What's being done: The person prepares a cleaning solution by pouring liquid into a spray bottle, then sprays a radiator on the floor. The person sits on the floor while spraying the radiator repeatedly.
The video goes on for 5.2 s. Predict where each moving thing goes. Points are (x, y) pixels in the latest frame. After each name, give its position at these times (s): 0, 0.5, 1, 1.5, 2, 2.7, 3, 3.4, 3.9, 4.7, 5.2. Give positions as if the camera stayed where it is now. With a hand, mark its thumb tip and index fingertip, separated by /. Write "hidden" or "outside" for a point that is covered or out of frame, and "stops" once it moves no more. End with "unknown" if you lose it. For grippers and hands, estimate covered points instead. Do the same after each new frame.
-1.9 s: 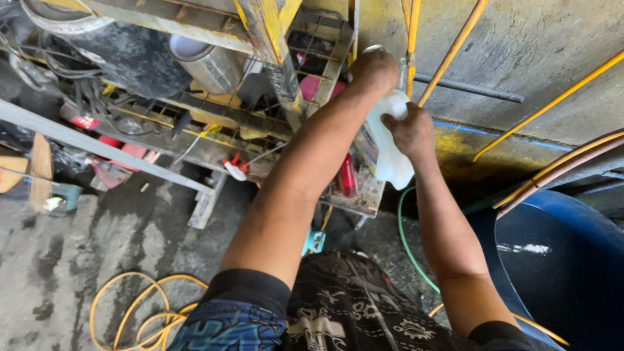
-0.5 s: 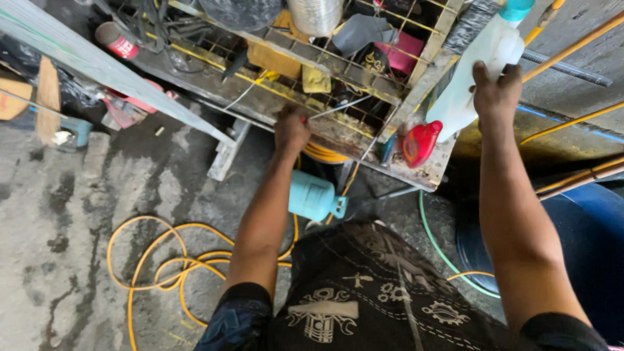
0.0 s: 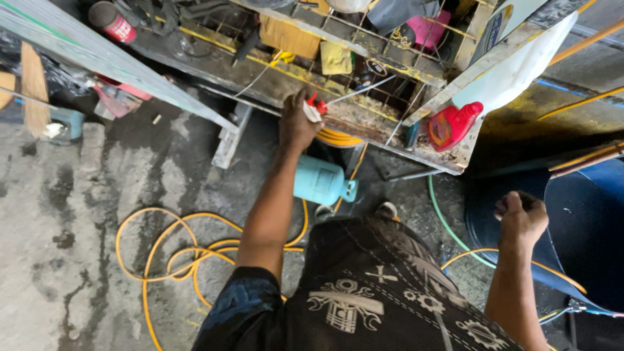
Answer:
white and red trigger spray head: (313, 109) (320, 120) (387, 195) (558, 112) (521, 109) (491, 99) (494, 100) (518, 107) (508, 136) (506, 261) outside
red spray bottle body: (451, 127) (451, 127) (451, 127) (451, 127) (451, 127) (450, 129) (450, 126) (469, 154) (457, 172) (454, 265) outside
left hand: (323, 125)/(307, 90) (325, 133)/(322, 104) (392, 219)/(390, 171) (554, 133)/(537, 96) (527, 126)/(511, 98) (463, 137)/(462, 101) (465, 140)/(470, 111) (490, 160)/(496, 125) (479, 181)/(492, 153) (478, 279)/(492, 262) outside
right hand: (512, 192)/(513, 193) (459, 203)/(469, 199) (425, 163)/(433, 130) (506, 108)/(514, 93) (493, 113)/(518, 78) (470, 113)/(480, 95) (475, 122)/(485, 94) (486, 131)/(507, 108) (471, 153)/(494, 136) (476, 256)/(493, 244) outside

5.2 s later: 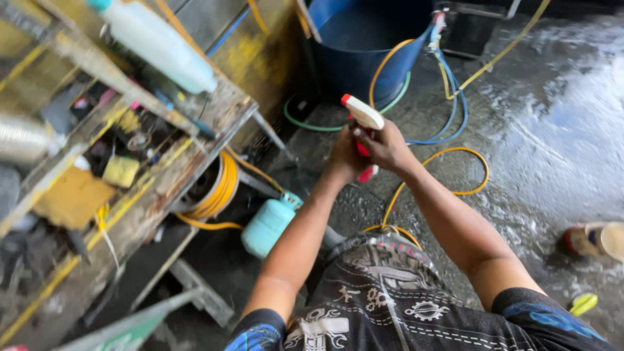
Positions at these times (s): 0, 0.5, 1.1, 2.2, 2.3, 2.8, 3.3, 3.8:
white and red trigger spray head: (363, 112) (407, 125) (585, 166) outside outside (564, 35) (531, 43) (518, 49)
red spray bottle body: (366, 161) (395, 175) (508, 193) (600, 51) (599, 51) (560, 73) (517, 66) (516, 80)
left hand: (380, 152)/(373, 124) (423, 136)/(413, 107) (523, 155)/(519, 125) (459, 43)/(448, 41) (459, 37)/(447, 37) (453, 33)/(443, 32) (445, 30)/(441, 18) (435, 34)/(435, 23)
right hand: (357, 132)/(356, 119) (400, 156)/(400, 142) (550, 159)/(561, 160) outside outside (554, 38)/(556, 38) (521, 42)/(523, 45) (508, 50)/(514, 53)

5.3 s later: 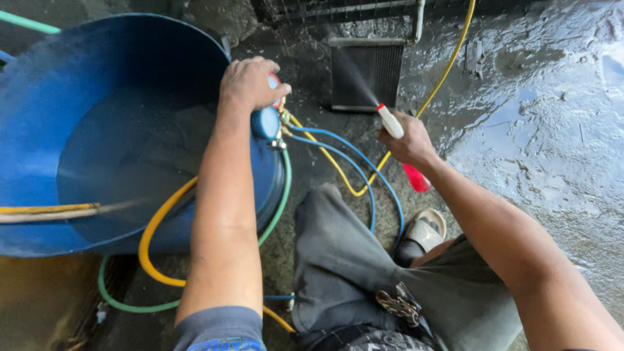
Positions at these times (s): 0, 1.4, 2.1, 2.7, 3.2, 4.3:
white and red trigger spray head: (390, 121) (387, 135) (406, 114) (399, 96) (444, 92) (444, 102)
red spray bottle body: (415, 175) (424, 189) (433, 177) (416, 161) (448, 159) (453, 169)
left hand: (287, 90)/(276, 68) (285, 93)/(270, 80) (369, 244)/(344, 209) (352, 255)/(321, 218) (320, 221)/(304, 196) (288, 88)/(284, 65)
right hand: (377, 135)/(387, 127) (382, 150)/(390, 141) (395, 130)/(406, 122) (389, 112)/(398, 108) (426, 107)/(434, 108) (424, 118)/(431, 115)

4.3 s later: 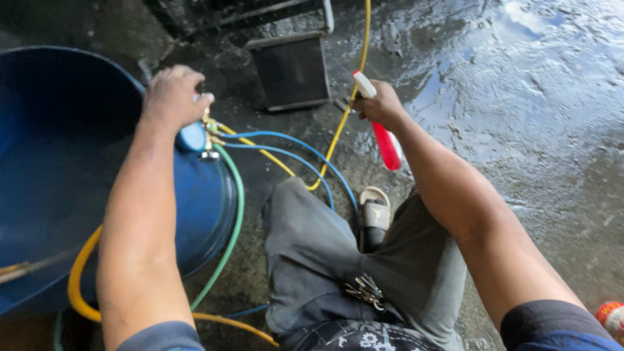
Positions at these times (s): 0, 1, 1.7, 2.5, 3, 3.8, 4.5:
white and red trigger spray head: (364, 85) (371, 65) (358, 76) (355, 92) (344, 99) (325, 110) (327, 121)
red spray bottle body: (387, 145) (383, 128) (382, 136) (380, 149) (372, 152) (366, 156) (369, 161)
left hand: (211, 98)/(202, 77) (193, 107)/(183, 89) (190, 105)/(181, 88) stops
right hand: (351, 104)/(356, 100) (354, 83)/(364, 77) (348, 97)/(352, 89) (346, 110)/(351, 104) (334, 117)/(341, 114) (323, 129)/(329, 122) (324, 139)/(329, 130)

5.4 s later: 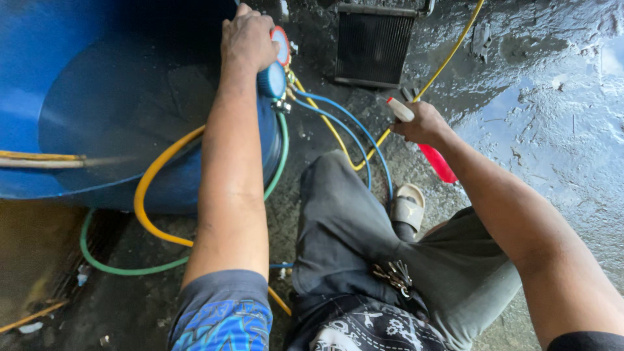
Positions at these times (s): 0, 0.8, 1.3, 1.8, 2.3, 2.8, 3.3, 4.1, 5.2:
white and red trigger spray head: (400, 109) (405, 104) (413, 82) (411, 84) (349, 90) (351, 91) (356, 84) (360, 88) (375, 94)
red spray bottle body: (438, 163) (434, 158) (395, 140) (389, 154) (350, 147) (350, 141) (352, 137) (353, 138) (362, 143)
left hand: (276, 44)/(270, 30) (275, 42)/(270, 27) (421, 115)/(403, 58) (421, 105)/(407, 80) (365, 94)/(354, 98) (364, 96)/(356, 99) (370, 89)/(363, 91) (374, 94)/(365, 94) (388, 101)/(377, 102)
right hand: (392, 128)/(403, 124) (393, 120)/(403, 109) (393, 102)/(401, 75) (401, 112)/(408, 71) (421, 123)/(428, 103) (431, 126)/(438, 111) (434, 126)/(440, 112) (435, 127)/(440, 113) (429, 127)/(436, 112)

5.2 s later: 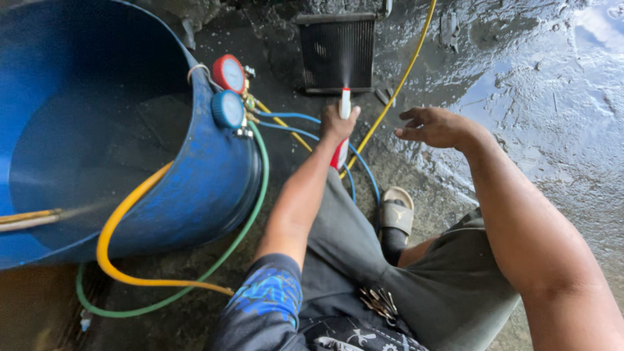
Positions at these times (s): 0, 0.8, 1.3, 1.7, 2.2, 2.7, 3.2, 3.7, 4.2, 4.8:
white and red trigger spray head: (345, 103) (358, 106) (356, 107) (360, 106) (357, 110) (359, 113) (360, 118) (364, 120) (363, 122) (357, 122)
red spray bottle body: (340, 154) (347, 157) (351, 161) (352, 161) (352, 165) (350, 167) stops
left hand: (359, 109)/(349, 111) (371, 113)/(361, 111) (369, 111)/(361, 113) (371, 113)/(364, 116) (365, 119)/(361, 119) (369, 119)/(363, 120) (368, 126)/(361, 125) stops

